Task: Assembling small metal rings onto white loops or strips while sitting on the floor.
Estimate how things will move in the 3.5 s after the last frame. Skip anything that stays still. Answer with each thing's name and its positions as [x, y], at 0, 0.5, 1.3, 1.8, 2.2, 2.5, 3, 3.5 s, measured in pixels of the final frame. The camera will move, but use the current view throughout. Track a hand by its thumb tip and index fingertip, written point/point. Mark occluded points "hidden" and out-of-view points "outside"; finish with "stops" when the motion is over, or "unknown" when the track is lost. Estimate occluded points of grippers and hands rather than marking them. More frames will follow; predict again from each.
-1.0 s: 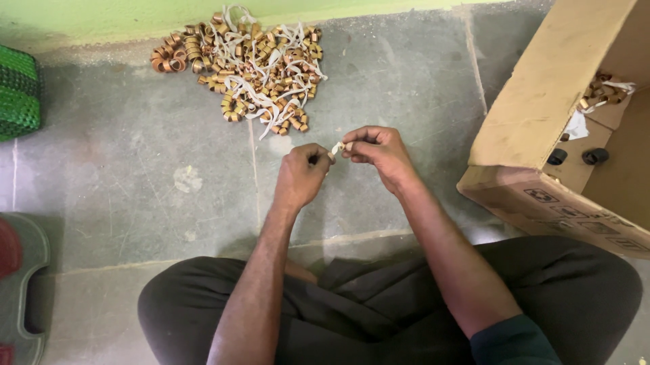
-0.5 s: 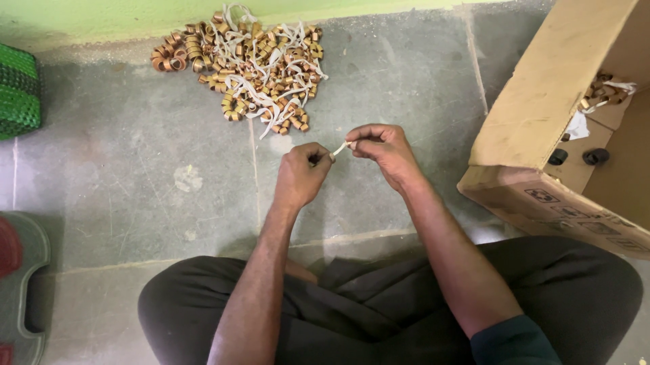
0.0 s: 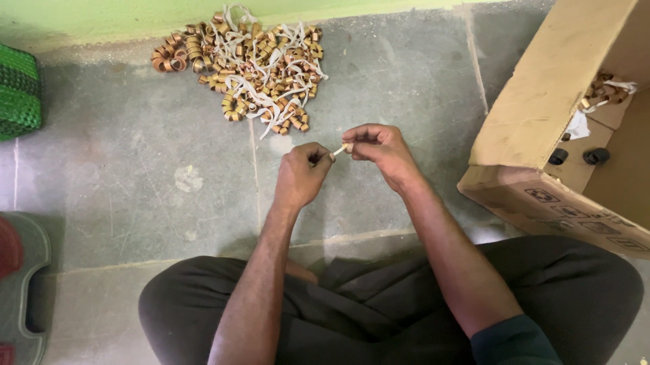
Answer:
white fabric strip: [338, 151] [331, 160] [296, 133] [325, 144] [331, 144] [330, 149] stops
small brass ring: [348, 148] [340, 154] [296, 139] [320, 152] [321, 162] [323, 169] [322, 167] [319, 161]
small brass ring: hidden hidden hidden [361, 132] [347, 136] [337, 146] [334, 148] [325, 157]
left hand: [330, 156]/[329, 158] [321, 152]/[321, 146] [290, 138]/[293, 139] [313, 150]/[315, 150] [319, 151]/[320, 148] [321, 151]/[322, 149] [322, 152]/[321, 146] [313, 147]/[313, 141]
right hand: [352, 144]/[346, 138] [345, 149]/[344, 139] [324, 199]/[307, 189] [360, 135]/[356, 126] [350, 141]/[347, 131] [337, 152]/[334, 141] [337, 147]/[335, 146] [340, 144]/[341, 143]

